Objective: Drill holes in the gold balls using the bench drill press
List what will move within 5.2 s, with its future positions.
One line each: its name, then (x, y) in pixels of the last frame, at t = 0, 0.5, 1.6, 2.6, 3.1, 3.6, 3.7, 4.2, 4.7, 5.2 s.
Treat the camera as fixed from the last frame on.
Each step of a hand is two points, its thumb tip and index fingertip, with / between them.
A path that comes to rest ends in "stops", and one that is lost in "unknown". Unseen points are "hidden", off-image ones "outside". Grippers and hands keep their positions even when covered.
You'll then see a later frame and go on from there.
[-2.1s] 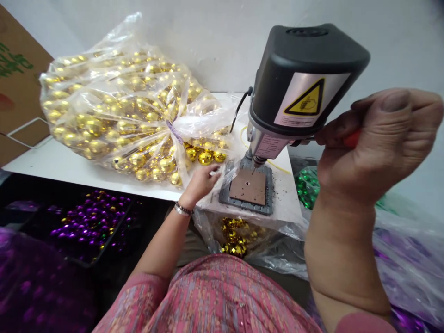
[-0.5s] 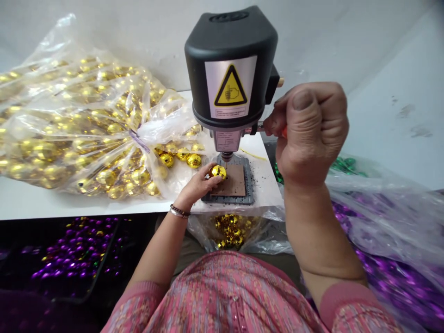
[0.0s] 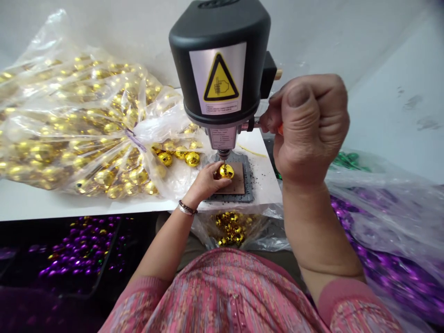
drill press lever with red grip: (280, 129) (270, 137) (261, 160) (276, 124) (278, 124) (282, 102) (281, 81) (279, 62) (283, 90) (263, 140)
shiny gold ball: (192, 159) (192, 159) (192, 159) (190, 159) (197, 173) (216, 174) (216, 173) (226, 171) stops
left hand: (230, 180)/(227, 164) (231, 180)/(229, 165) (231, 181)/(229, 170) (200, 159)/(191, 156) (200, 174)/(202, 164) (220, 178)/(215, 166) (220, 177)/(215, 165) (227, 178)/(224, 161) (230, 181)/(225, 162) (230, 181)/(228, 165)
right hand: (296, 89)/(268, 101) (280, 120)/(265, 127) (276, 147)/(265, 148) (297, 74)/(275, 92) (296, 70)/(276, 90) (295, 28)/(283, 65) (291, 3)/(286, 46) outside/(274, 29) (298, 26)/(281, 64) (270, 129)/(259, 125)

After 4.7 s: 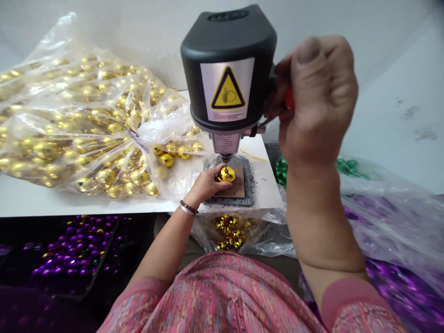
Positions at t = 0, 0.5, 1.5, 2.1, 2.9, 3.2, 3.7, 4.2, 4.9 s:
drill press lever with red grip: (288, 99) (267, 146) (259, 154) (286, 113) (281, 128) (282, 131) (287, 73) (291, 80) (265, 147)
shiny gold ball: (227, 176) (223, 176) (216, 178) (204, 210) hidden hidden hidden hidden hidden
shiny gold ball: (182, 152) (182, 152) (182, 152) (182, 152) (190, 169) (201, 170) (220, 172) (226, 174) (228, 174)
left hand: (230, 184)/(227, 164) (230, 184)/(230, 168) (231, 185)/(230, 169) (214, 190)/(215, 175) (195, 172)/(191, 166) (204, 166)/(204, 169) (226, 176)/(217, 168) (230, 184)/(225, 165) (230, 184)/(227, 166)
right hand: (305, 40)/(287, 75) (274, 136)/(263, 132) (269, 168)/(261, 165) (311, 53)/(289, 82) (307, 91)/(286, 108) (304, 92)/(282, 109) unknown

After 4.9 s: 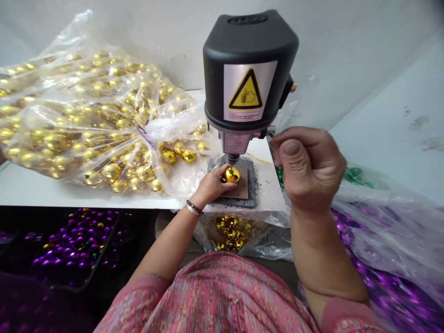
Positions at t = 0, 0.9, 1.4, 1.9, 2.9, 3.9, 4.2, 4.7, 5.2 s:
drill press lever with red grip: (277, 148) (269, 155) (298, 130) (292, 137) (293, 141) (309, 97) (301, 124) (278, 146) (274, 148)
shiny gold ball: (232, 175) (230, 176) (229, 186) hidden hidden hidden hidden hidden hidden
shiny gold ball: (169, 156) (169, 156) (169, 156) (164, 152) (211, 174) (233, 175) stops
left hand: (234, 184)/(231, 166) (235, 185)/(233, 167) (228, 196)/(234, 176) (174, 158)/(177, 148) (211, 173)/(216, 171) (234, 183)/(230, 164) (235, 183)/(230, 167) stops
right hand: (285, 141)/(272, 137) (279, 170)/(269, 164) (330, 77)/(298, 99) (325, 94)/(294, 112) (317, 104)/(291, 118) (351, 27)/(305, 73) (321, 79)/(292, 104) (282, 149)/(273, 143) (283, 161)/(272, 153)

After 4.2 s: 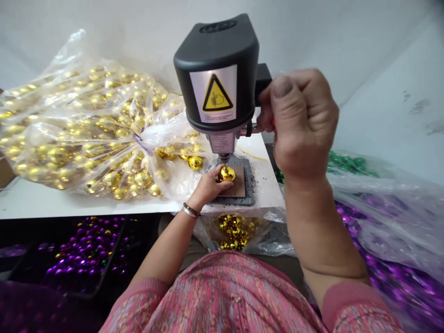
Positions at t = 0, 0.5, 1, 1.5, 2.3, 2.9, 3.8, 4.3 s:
drill press lever with red grip: (272, 122) (258, 144) (256, 145) (253, 148) (270, 136) (268, 143) (272, 89) (271, 77)
shiny gold ball: (228, 174) (224, 175) (220, 175) (217, 177) (209, 195) hidden hidden hidden
shiny gold ball: (196, 163) (196, 163) (196, 163) (196, 163) (196, 163) (195, 161) (208, 175) (219, 174)
left hand: (232, 183)/(226, 167) (232, 183)/(228, 168) (232, 184)/(228, 168) (232, 184)/(230, 170) (218, 201)/(230, 182) (200, 160)/(195, 160) (211, 180)/(210, 171) (228, 177)/(221, 171)
right hand: (279, 79)/(264, 104) (262, 146)/(253, 141) (265, 157)/(255, 151) (265, 164)/(257, 159) (285, 96)/(268, 111) (280, 110)/(264, 123) (277, 16)/(273, 64) (277, 3)/(272, 51)

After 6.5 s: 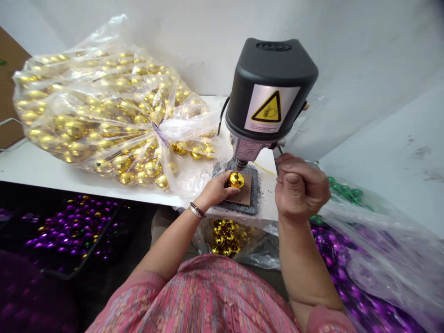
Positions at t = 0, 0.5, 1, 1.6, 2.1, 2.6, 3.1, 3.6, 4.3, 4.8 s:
drill press lever with red grip: (283, 160) (308, 146) (304, 156) (303, 157) (302, 160) (317, 106) (308, 101) (320, 122) (284, 154) (281, 158)
shiny gold ball: (236, 180) (235, 184) (234, 212) hidden hidden hidden hidden hidden hidden hidden
shiny gold ball: (196, 152) (196, 152) (196, 152) (205, 160) (217, 171) (231, 178) (234, 179) stops
left hand: (238, 190)/(238, 179) (236, 195)/(236, 177) (216, 184)/(220, 177) (204, 157)/(201, 150) (217, 176)/(219, 169) (234, 184)/(230, 173) (235, 188)/(233, 171) (237, 191)/(237, 175) stops
right hand: (283, 179)/(281, 170) (332, 108)/(309, 117) (328, 123)/(304, 130) (323, 133)/(298, 137) (320, 138)/(296, 142) (340, 49)/(327, 78) (339, 43)/(316, 68) (340, 85)/(325, 83) (296, 168)/(291, 158) (292, 177)/(293, 168)

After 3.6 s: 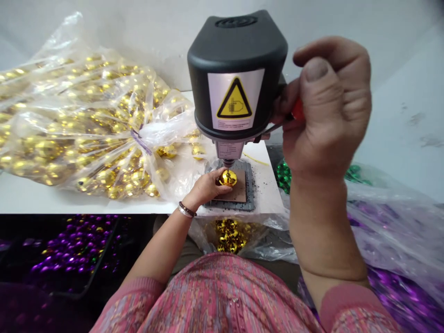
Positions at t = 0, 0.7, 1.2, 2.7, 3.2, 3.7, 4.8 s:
drill press lever with red grip: (297, 110) (265, 151) (262, 155) (286, 148) (294, 116) (293, 78) (296, 101)
shiny gold ball: (197, 151) (197, 151) (197, 151) (201, 157) (205, 182) (216, 180) (228, 178)
left hand: (231, 189)/(230, 172) (231, 188)/(231, 174) (231, 189)/(231, 174) (206, 164)/(203, 162) (201, 182)/(205, 170) (221, 186)/(217, 170) (231, 188)/(231, 171)
right hand: (314, 60)/(296, 62) (280, 165)/(273, 154) (276, 175)/(275, 166) (308, 121)/(278, 129) (318, 61)/(292, 90) (306, 14)/(302, 52) (316, 44)/(290, 70)

